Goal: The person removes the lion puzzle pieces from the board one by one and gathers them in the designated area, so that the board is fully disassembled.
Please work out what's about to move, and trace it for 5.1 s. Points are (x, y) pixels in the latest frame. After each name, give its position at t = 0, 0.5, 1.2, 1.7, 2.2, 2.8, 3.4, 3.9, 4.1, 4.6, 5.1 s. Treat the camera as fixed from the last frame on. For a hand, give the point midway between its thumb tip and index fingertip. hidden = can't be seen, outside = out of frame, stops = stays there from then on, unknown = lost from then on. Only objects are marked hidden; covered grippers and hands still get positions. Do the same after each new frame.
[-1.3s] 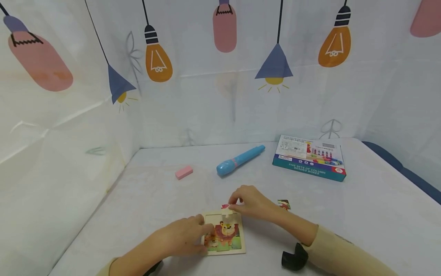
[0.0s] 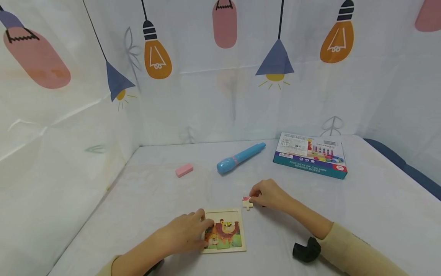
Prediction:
left hand: (211, 240) (211, 239) (210, 239) (222, 251) (219, 244) (224, 256) (221, 248) (218, 245) (219, 244) (213, 237) (218, 237)
right hand: (251, 202) (251, 202) (258, 186) (250, 191) (241, 205) (235, 228) (235, 233) (234, 233) (235, 233) (233, 233) (231, 231)

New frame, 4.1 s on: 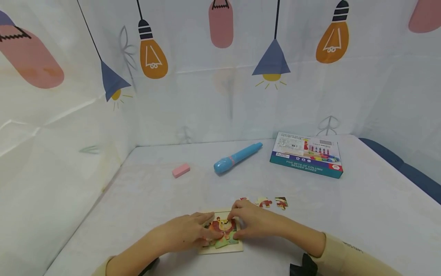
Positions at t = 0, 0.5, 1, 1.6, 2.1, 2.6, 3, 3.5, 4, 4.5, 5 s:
left hand: (215, 245) (210, 238) stops
right hand: (232, 233) (230, 233) (228, 232) (227, 254) (225, 257) (225, 256) (225, 247) (233, 234) (233, 235) (232, 234) (231, 229)

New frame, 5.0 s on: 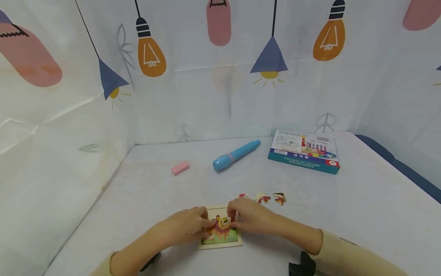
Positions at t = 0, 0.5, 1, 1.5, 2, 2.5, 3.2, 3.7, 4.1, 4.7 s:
puzzle piece with lion face and tree trunk: (227, 222) (227, 224) (228, 224) (239, 212) (258, 210) (276, 210) (284, 214) stops
right hand: (231, 225) (229, 226) (231, 226) (240, 215) (260, 212) (278, 212) (286, 213) (285, 213) (287, 216) (287, 218)

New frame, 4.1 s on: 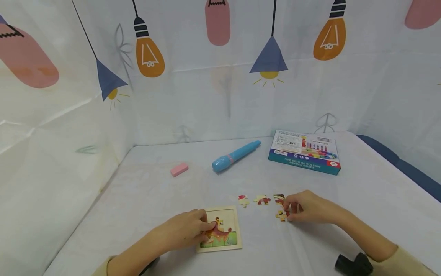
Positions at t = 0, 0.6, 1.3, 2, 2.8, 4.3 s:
right hand: (287, 218) (288, 220) (279, 214) (250, 207) (216, 223) (217, 234)

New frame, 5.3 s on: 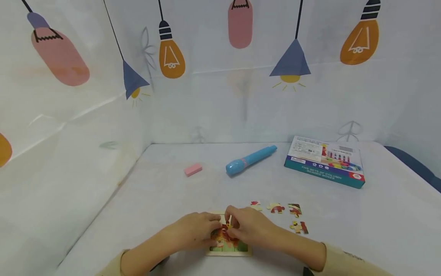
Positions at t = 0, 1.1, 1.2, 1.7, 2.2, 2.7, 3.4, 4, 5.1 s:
puzzle piece with red lion mane: (229, 228) (249, 216) (251, 216) (269, 212) (280, 218) (280, 223) (280, 225) (280, 226) hidden
right hand: (227, 231) (251, 221) (253, 218) (271, 214) (282, 218) (278, 222) (279, 225) (279, 226) (263, 223)

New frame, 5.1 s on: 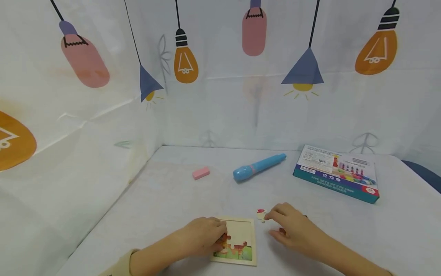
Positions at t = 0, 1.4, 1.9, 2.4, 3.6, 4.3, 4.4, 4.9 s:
right hand: (268, 231) (229, 241) (223, 243) (222, 245) (222, 244) (226, 251) stops

